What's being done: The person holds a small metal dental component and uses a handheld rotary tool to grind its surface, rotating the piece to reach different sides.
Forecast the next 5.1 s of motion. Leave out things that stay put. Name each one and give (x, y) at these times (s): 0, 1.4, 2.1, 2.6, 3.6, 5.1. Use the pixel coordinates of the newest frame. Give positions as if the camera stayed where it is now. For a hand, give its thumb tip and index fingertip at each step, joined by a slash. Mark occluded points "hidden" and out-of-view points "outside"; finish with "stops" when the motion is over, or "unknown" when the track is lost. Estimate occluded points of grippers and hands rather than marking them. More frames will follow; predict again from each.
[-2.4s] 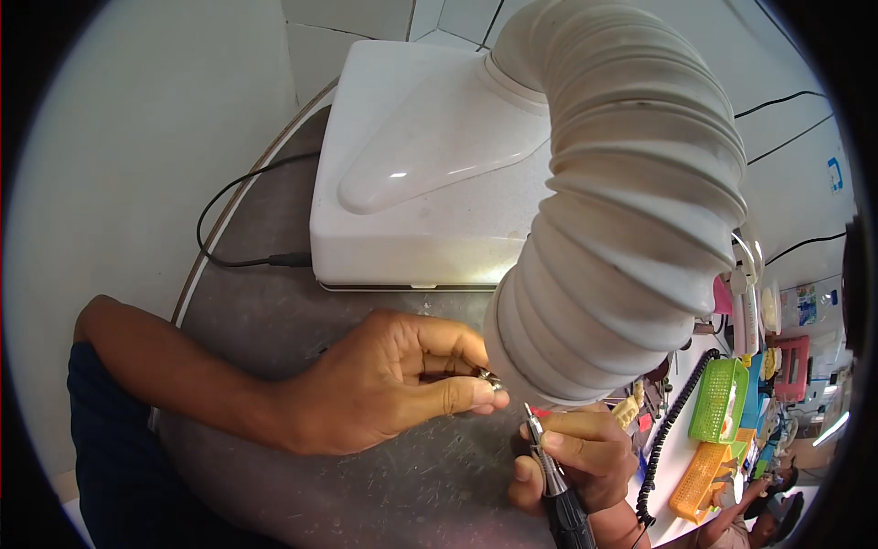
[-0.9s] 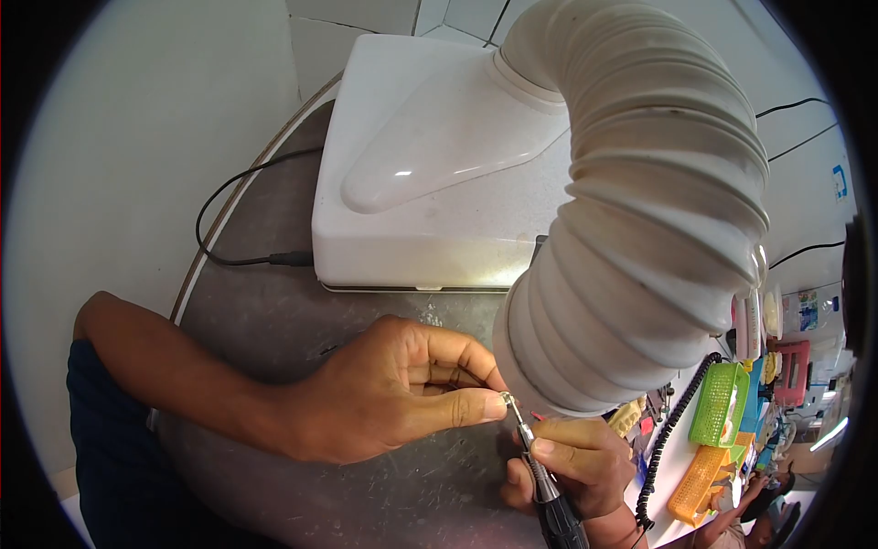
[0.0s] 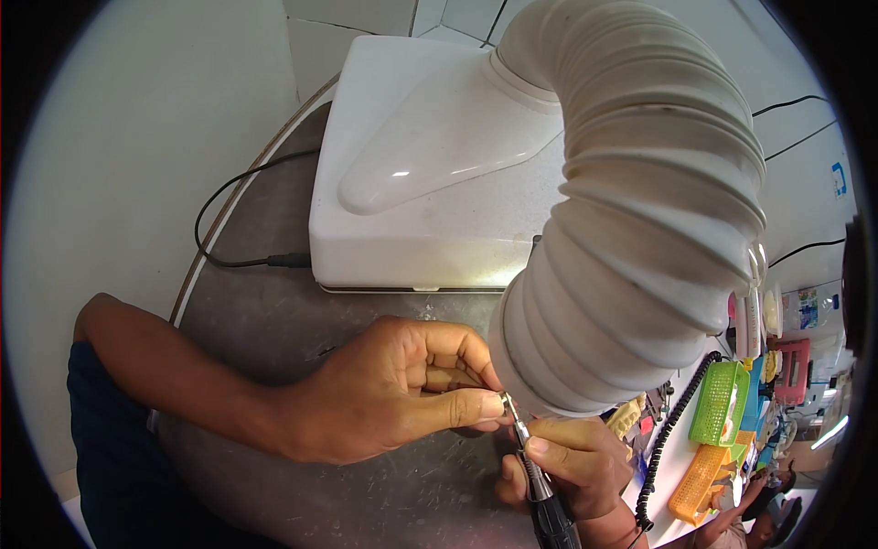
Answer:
left hand: (504, 407)/(500, 396) (500, 395)/(500, 390) (501, 395)/(496, 390) (500, 397)/(494, 385) (495, 375)/(497, 366) (502, 399)/(494, 380)

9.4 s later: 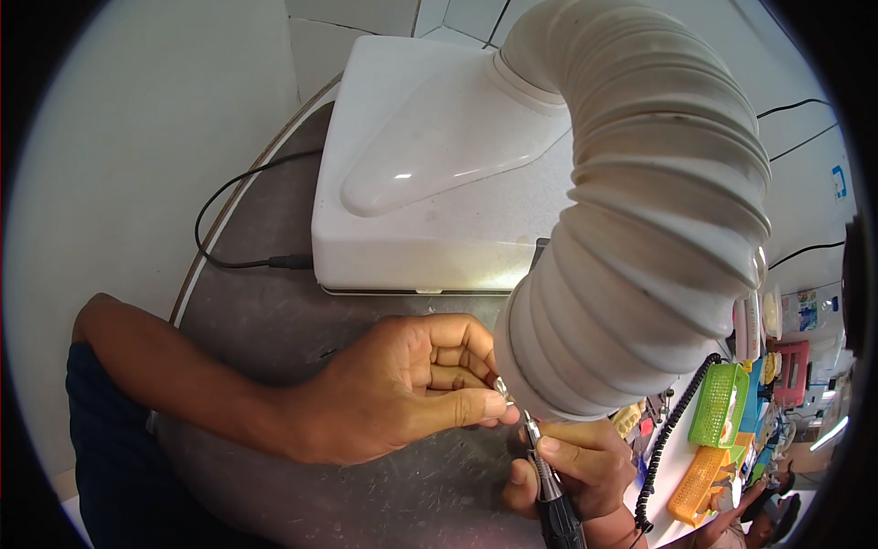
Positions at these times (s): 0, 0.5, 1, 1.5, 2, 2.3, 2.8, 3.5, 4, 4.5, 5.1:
left hand: (507, 398)/(501, 376) (508, 410)/(503, 396) (507, 413)/(503, 398) (509, 413)/(507, 399) (508, 414)/(507, 399) (508, 414)/(507, 400) (504, 411)/(504, 397) (504, 406)/(505, 400) (503, 409)/(512, 393) (509, 413)/(511, 401) (509, 410)/(512, 402)

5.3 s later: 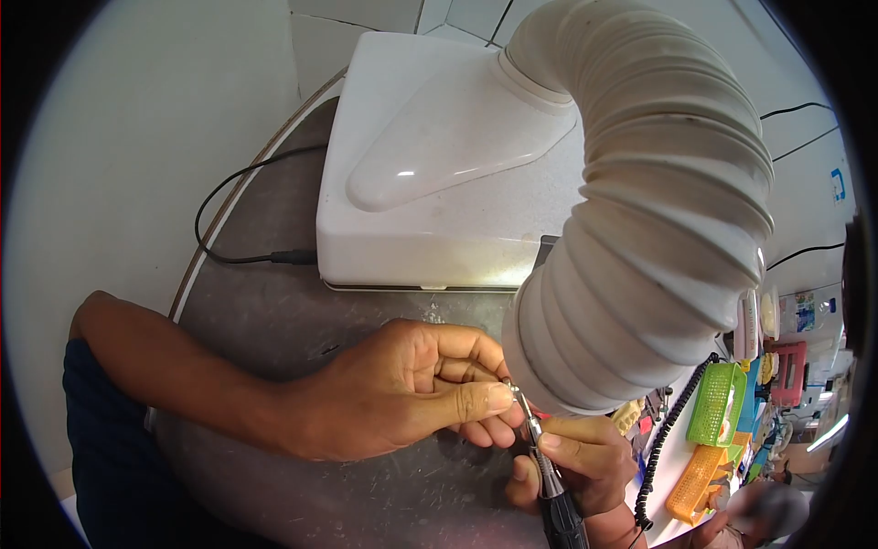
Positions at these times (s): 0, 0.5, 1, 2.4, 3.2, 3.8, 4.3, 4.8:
right hand: (503, 463)/(552, 438) (502, 453)/(548, 428) (508, 458)/(552, 433) (516, 452)/(551, 430) (506, 460)/(550, 436) (492, 471)/(533, 451) (503, 466)/(543, 446) (501, 471)/(544, 450)

